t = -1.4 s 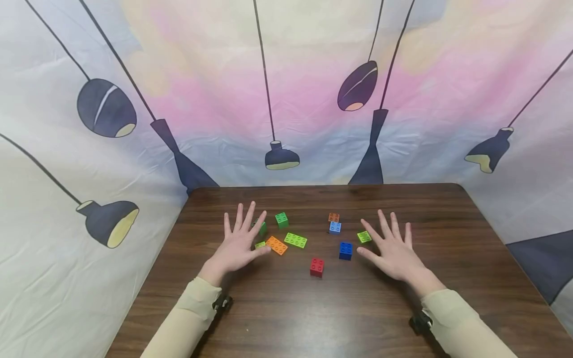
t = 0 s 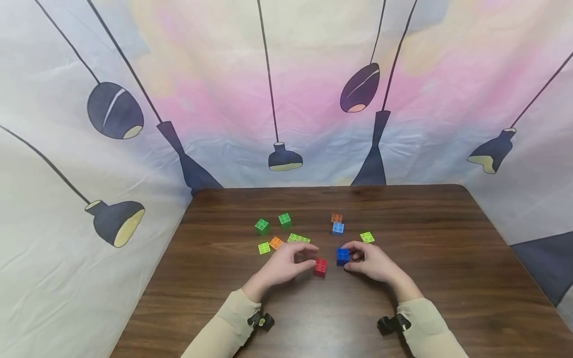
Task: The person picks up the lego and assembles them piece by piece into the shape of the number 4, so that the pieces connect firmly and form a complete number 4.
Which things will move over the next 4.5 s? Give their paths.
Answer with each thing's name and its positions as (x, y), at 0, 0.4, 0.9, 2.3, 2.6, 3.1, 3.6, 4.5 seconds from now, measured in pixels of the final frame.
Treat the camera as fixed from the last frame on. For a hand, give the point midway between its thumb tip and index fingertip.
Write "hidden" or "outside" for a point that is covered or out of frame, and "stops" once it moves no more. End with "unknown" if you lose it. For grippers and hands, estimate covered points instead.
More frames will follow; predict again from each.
red square brick: (321, 266) (320, 266) (320, 265) (330, 252) (337, 249) stops
left hand: (310, 258) (317, 268) (315, 270) (325, 256) (333, 251) (334, 254) stops

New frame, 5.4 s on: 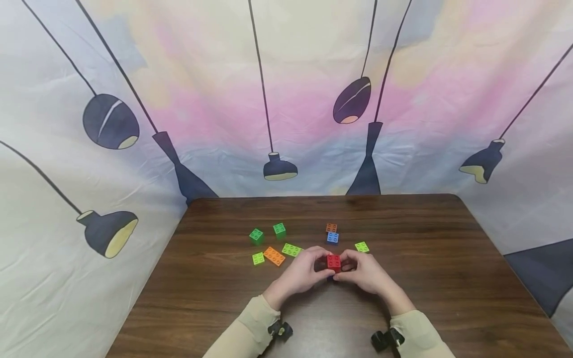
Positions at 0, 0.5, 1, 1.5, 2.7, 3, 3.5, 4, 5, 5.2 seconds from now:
long lime green plate: (292, 251) (292, 251) (292, 251) (292, 251) (297, 247) (303, 245) (316, 251) (325, 256) stops
left hand: (327, 267) (328, 267) (316, 260) (289, 250) (295, 249) (303, 247) (317, 254) (326, 260) stops

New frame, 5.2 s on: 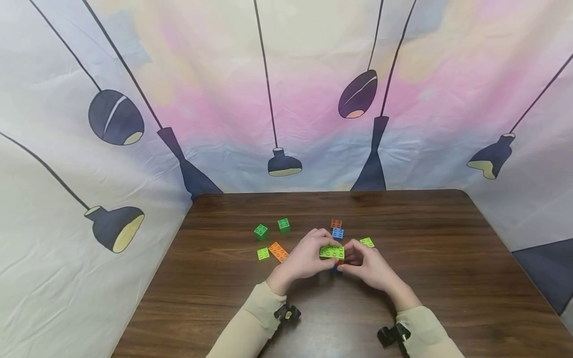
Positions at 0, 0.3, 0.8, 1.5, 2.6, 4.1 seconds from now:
left hand: (333, 256) (333, 256) (333, 256) (333, 256) (328, 255) (275, 258)

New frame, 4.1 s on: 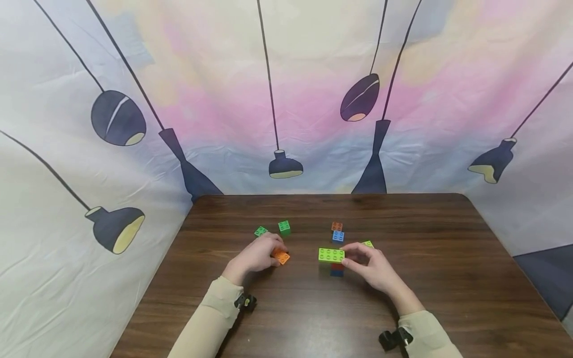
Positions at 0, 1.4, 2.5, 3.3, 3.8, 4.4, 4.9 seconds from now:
long orange plate: (281, 256) (316, 249) (320, 253) stops
left hand: (276, 260) (318, 252) (321, 257) stops

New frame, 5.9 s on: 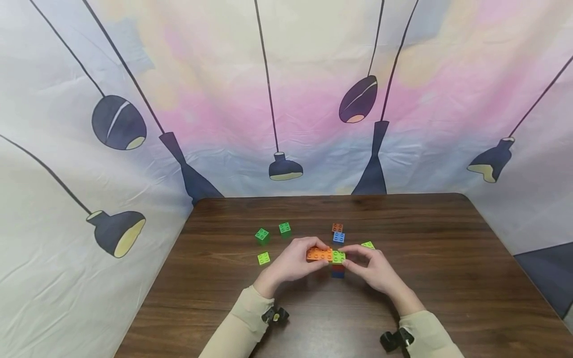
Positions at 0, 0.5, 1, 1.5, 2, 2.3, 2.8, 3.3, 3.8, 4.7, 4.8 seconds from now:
small lime green square plate: (263, 259) (263, 259) (263, 259) (263, 259) (263, 258) (263, 258) (263, 258) (262, 257) (272, 257) (314, 265) (314, 265)
left hand: (321, 259) (313, 254) (278, 253) (261, 258) (257, 260) (257, 261) (258, 262) (256, 260) (265, 259) (305, 264) (305, 263)

